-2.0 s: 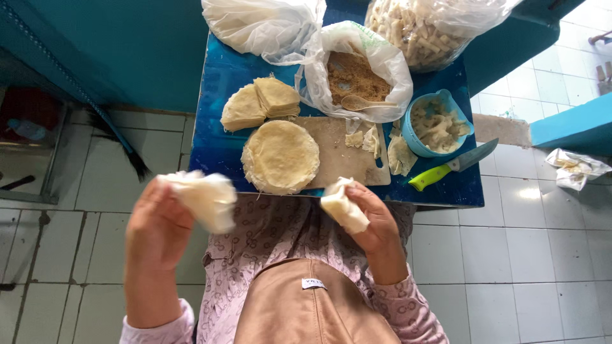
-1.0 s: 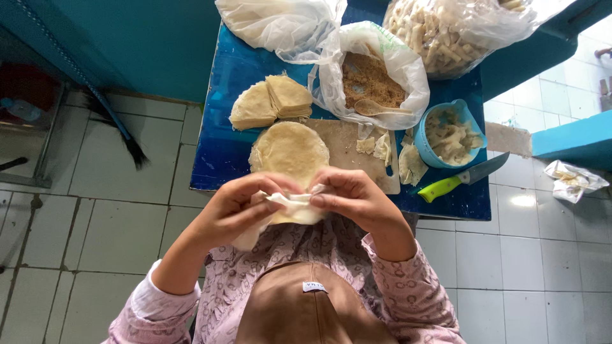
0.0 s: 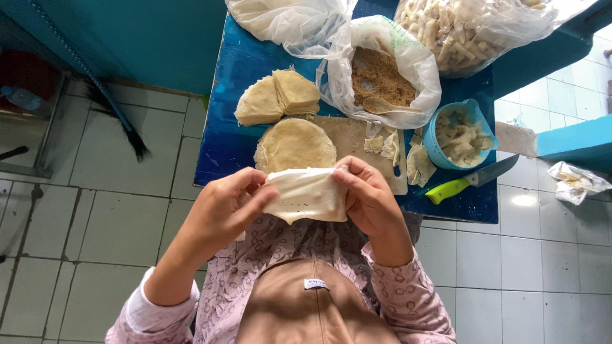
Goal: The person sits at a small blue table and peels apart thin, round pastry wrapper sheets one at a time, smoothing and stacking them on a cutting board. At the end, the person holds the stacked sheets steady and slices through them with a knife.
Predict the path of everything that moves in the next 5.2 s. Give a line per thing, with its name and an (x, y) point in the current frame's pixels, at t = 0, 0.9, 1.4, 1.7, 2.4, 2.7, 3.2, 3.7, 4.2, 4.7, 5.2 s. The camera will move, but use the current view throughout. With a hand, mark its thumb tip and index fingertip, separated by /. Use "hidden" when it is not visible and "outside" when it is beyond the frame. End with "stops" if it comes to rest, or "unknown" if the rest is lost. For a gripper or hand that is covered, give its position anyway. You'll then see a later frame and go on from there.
thin round pastry sheet: (239, 235) (252, 225) (224, 180) (236, 195) (261, 226) (251, 212) (264, 190) (278, 166) (292, 142) (301, 151) (296, 120)
thin round pastry sheet: (304, 195) (309, 197) (306, 195) (309, 203) (305, 200) (301, 184) (296, 150) (295, 152) hidden hidden hidden
left hand: (272, 199)/(267, 190) (264, 187)/(272, 185) (268, 190)/(279, 173) (298, 217)/(315, 203) (287, 199)/(287, 191) (277, 175)/(275, 171) (282, 126)/(277, 124) (272, 121)/(266, 120) (289, 141)/(291, 107) (277, 139)/(284, 140) (275, 139)/(281, 127)
right hand: (341, 170)/(335, 172) (352, 189)/(348, 187) (343, 203)/(337, 201) (321, 228)/(328, 192) (320, 188)/(321, 175) (317, 165)/(317, 166) (318, 129)/(322, 131) (328, 123)/(332, 122) (308, 149)/(313, 140) (337, 134)/(335, 129) (326, 137)/(327, 131)

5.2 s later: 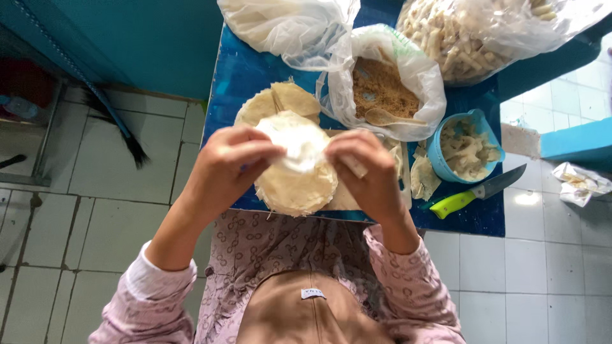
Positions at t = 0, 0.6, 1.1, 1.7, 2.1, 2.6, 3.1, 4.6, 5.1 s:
thin round pastry sheet: (295, 143) (299, 177) (292, 176) hidden hidden hidden hidden hidden hidden
torn pastry scrap: (398, 160) (398, 160) (398, 160) (397, 156) (413, 158) (360, 152) (416, 177) (419, 181) (419, 181)
left hand: (273, 164)/(279, 152) (278, 207)/(284, 191) (315, 180)/(310, 151) (333, 188)/(325, 151) (332, 177)/(325, 142) (332, 175)/(323, 138) (288, 186)/(297, 177) (292, 173)/(267, 162) (305, 174)/(285, 152)
right hand: (327, 160)/(328, 153) (335, 204)/(325, 196) (321, 161)/(327, 161) (399, 161)/(404, 160) (435, 150)/(426, 145) (379, 164)/(376, 147) (430, 178)/(430, 170) (321, 176)/(336, 161) (322, 177)/(337, 163)

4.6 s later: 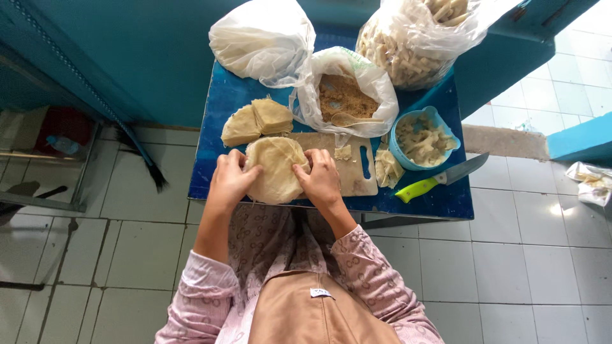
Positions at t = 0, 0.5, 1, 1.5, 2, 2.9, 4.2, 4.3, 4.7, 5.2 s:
stack of round pastry wrappers: (275, 169) (274, 171) (277, 168) (290, 166) (304, 169) stops
knife with green handle: (441, 179) (441, 179) (441, 179) (441, 179) (441, 179) (451, 181) (312, 191) stops
pile of quarter-cut pastry wrappers: (256, 120) (256, 120) (256, 120) (256, 120) (256, 120) (256, 120) (256, 120) (255, 122) (263, 117) (264, 102)
left hand: (265, 161)/(246, 156) (274, 160)/(260, 146) (269, 161)/(255, 147) (281, 163)/(275, 147) (292, 152)/(281, 139) (266, 144)/(263, 127) (273, 149)/(276, 137) (271, 141)/(276, 128) (275, 133)/(290, 118) (278, 108)/(286, 94)
right hand: (291, 163)/(304, 151) (291, 163)/(304, 152) (292, 163)/(304, 147) (306, 172)/(294, 151) (313, 150)/(320, 139) (443, 199)/(458, 182) (318, 227)/(317, 194) (318, 225)/(316, 192) (320, 222)/(318, 190) (321, 221)/(319, 189)

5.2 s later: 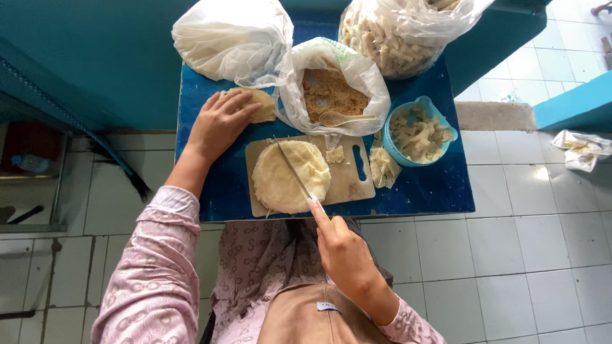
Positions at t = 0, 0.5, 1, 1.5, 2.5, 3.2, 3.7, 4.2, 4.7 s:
knife with green handle: (309, 196) (309, 192) (305, 189) (300, 177) (301, 185) (320, 211) (318, 215) (321, 219) (324, 230)
pile of quarter-cut pastry wrappers: (244, 105) (237, 115) stops
left hand: (260, 114)/(268, 98) (293, 176)/(276, 147) (293, 180)/(276, 150) (294, 177)/(275, 148) (294, 176)/(275, 146) (294, 175)/(277, 144) (303, 192)/(287, 162) (300, 190)/(285, 159) (299, 189)/(284, 158)
right hand: (320, 234)/(314, 200) (320, 228)/(316, 198) (316, 219)/(308, 188) (313, 208)/(304, 176) (310, 213)/(305, 182) (327, 247)/(323, 215) (327, 252)/(322, 218) (328, 256)/(325, 222) (330, 262)/(326, 230)

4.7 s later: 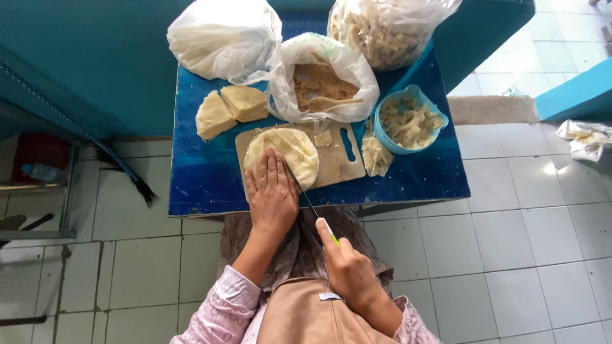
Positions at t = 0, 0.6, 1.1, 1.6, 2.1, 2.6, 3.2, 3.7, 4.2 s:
knife with green handle: (317, 216) (309, 203) (316, 209) (294, 170) (292, 171) (296, 177) (294, 173) (292, 170) (301, 186)
left hand: (293, 178)/(276, 148) (294, 178)/(276, 148) (279, 163)/(265, 135) (279, 163)/(265, 134) (280, 163)/(265, 134) (278, 160)/(264, 130) (279, 162)/(265, 133) (281, 160)/(266, 128) (280, 158)/(266, 127)
right hand: (325, 250)/(319, 217) (321, 241)/(315, 211) (327, 246)/(321, 213) (308, 204)/(300, 173) (305, 203)/(297, 172) (309, 210)/(300, 176) (304, 205)/(297, 175) (307, 204)/(298, 171) (313, 223)/(307, 191)

